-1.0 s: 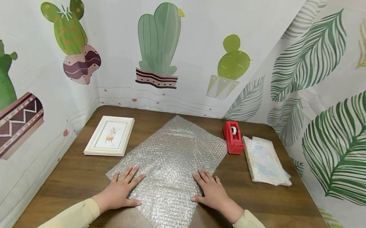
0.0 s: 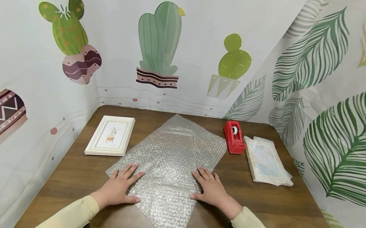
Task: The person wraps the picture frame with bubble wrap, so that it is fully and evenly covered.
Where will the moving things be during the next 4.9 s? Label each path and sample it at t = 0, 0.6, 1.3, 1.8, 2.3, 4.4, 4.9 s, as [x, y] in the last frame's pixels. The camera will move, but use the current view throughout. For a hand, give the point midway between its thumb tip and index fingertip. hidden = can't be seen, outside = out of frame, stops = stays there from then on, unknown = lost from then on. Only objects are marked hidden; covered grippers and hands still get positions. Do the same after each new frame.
white picture frame with plant print: [111, 136] [111, 136] [111, 136] [111, 136] [111, 136] [122, 125] [142, 131]
left hand: [143, 187] [139, 171] [93, 129] unknown
right hand: [192, 185] [192, 179] [170, 136] [143, 137] [129, 141] [138, 137] [161, 144]

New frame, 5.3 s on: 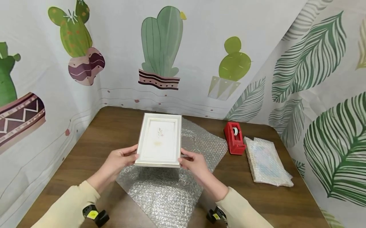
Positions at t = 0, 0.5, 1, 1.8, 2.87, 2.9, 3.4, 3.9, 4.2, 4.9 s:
white picture frame with plant print: [160, 139] [169, 149] [173, 158] [175, 158] [175, 152] stops
left hand: [138, 151] [148, 162] [153, 169] [157, 168] [159, 160] stops
right hand: [180, 155] [189, 166] [193, 173] [194, 173] [193, 166] stops

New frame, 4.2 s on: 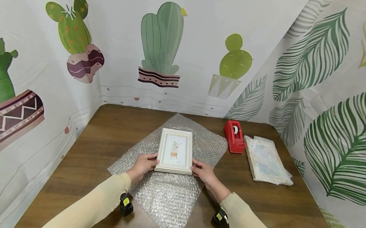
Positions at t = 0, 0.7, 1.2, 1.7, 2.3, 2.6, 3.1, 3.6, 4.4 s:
clear bubble wrap sheet: [171, 177] [171, 177] [171, 177] [171, 177] [171, 177] [171, 177] [168, 178] [168, 178] [169, 169]
right hand: [192, 164] [192, 165] [192, 165] [192, 166] [187, 209] [187, 209] [187, 207] [185, 202] [182, 175]

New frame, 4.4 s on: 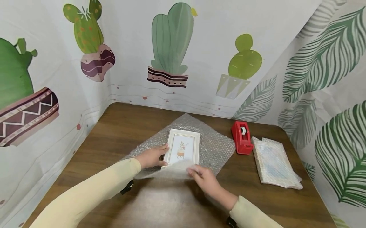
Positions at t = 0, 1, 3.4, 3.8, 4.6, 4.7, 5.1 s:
clear bubble wrap sheet: [178, 167] [181, 155] stops
left hand: [168, 156] [164, 149] [170, 146] [171, 147] [161, 161] [160, 161] [180, 159]
right hand: [188, 174] [194, 148] [188, 147] stops

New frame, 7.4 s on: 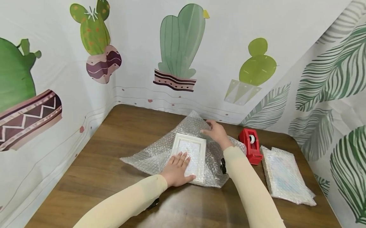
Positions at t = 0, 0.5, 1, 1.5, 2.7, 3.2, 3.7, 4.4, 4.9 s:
right hand: [204, 126] [191, 130] [193, 133] [188, 143] [187, 150] [188, 150] [189, 148] [222, 148] [228, 147]

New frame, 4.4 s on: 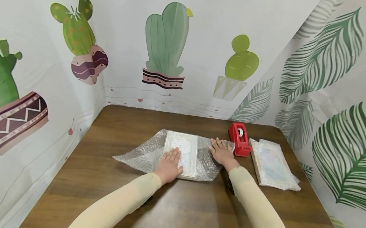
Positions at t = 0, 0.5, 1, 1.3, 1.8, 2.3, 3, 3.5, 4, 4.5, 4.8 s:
right hand: [212, 143] [219, 142] [220, 142] [223, 137] [212, 148] [214, 140] [192, 140] [179, 144] [176, 145] stops

